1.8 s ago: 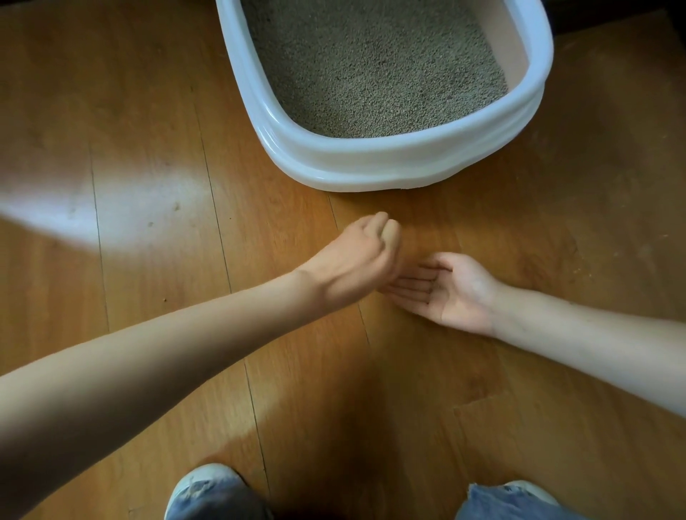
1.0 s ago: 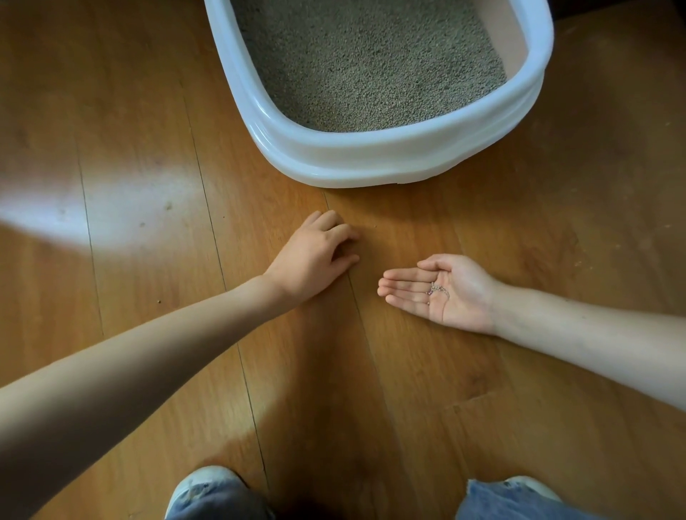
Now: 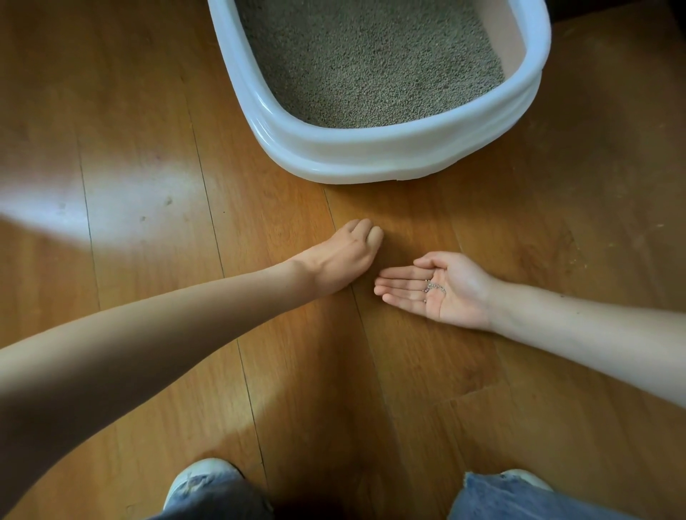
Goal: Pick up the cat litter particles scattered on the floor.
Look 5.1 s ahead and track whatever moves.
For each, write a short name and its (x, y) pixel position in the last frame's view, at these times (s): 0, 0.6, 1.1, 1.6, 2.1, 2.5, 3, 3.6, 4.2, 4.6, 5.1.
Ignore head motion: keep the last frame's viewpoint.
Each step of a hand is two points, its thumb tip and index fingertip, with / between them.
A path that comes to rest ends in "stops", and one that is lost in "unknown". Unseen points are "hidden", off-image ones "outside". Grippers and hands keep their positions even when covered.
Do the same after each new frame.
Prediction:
left hand: (360, 242)/(365, 246) (371, 238)/(376, 236) (368, 223)/(370, 221) (364, 244)/(358, 248) (358, 224)/(347, 228) (348, 240)/(355, 237) (334, 274)/(324, 276) (329, 242)/(324, 244) (321, 226)/(320, 222) (325, 220)/(333, 211) (407, 279)/(409, 268)
right hand: (411, 268)/(380, 281) (404, 264)/(370, 274) (410, 269)/(378, 281) (412, 263)/(382, 273) (418, 260)/(386, 270) (415, 259)/(386, 269) (412, 261)/(381, 271) (412, 263)/(380, 274) (411, 264)/(380, 276) (413, 264)/(381, 277) (403, 257)/(375, 266)

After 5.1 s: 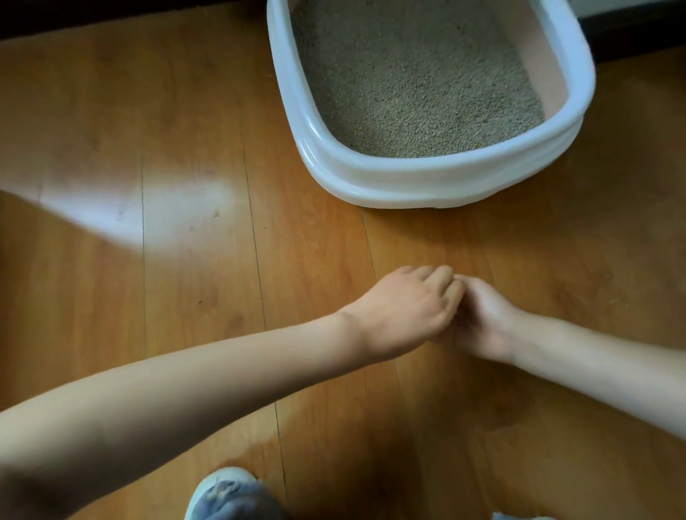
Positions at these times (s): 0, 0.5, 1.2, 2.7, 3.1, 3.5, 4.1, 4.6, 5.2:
small pile of grey cat litter granules: hidden hidden (394, 307) hidden (406, 259) hidden hidden hidden hidden
left hand: (442, 305)/(444, 294) (427, 314)/(424, 311) (382, 289)/(379, 283) (382, 276)/(381, 278) (347, 220)/(355, 219) unknown
right hand: (437, 283)/(409, 289) (417, 282)/(390, 295) (366, 273)/(364, 280) (360, 262)/(353, 266) (395, 229)/(354, 226) unknown

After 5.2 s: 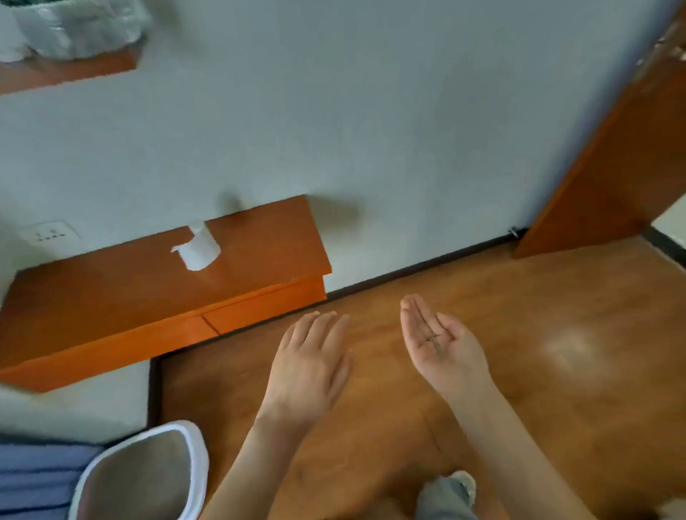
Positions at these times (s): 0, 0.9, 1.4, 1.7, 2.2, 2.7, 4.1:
small pile of grey cat litter granules: (433, 341) outside outside outside outside hidden hidden
left hand: (348, 347)/(344, 321) outside outside outside outside outside outside
right hand: (430, 314)/(407, 301) outside outside outside outside outside outside

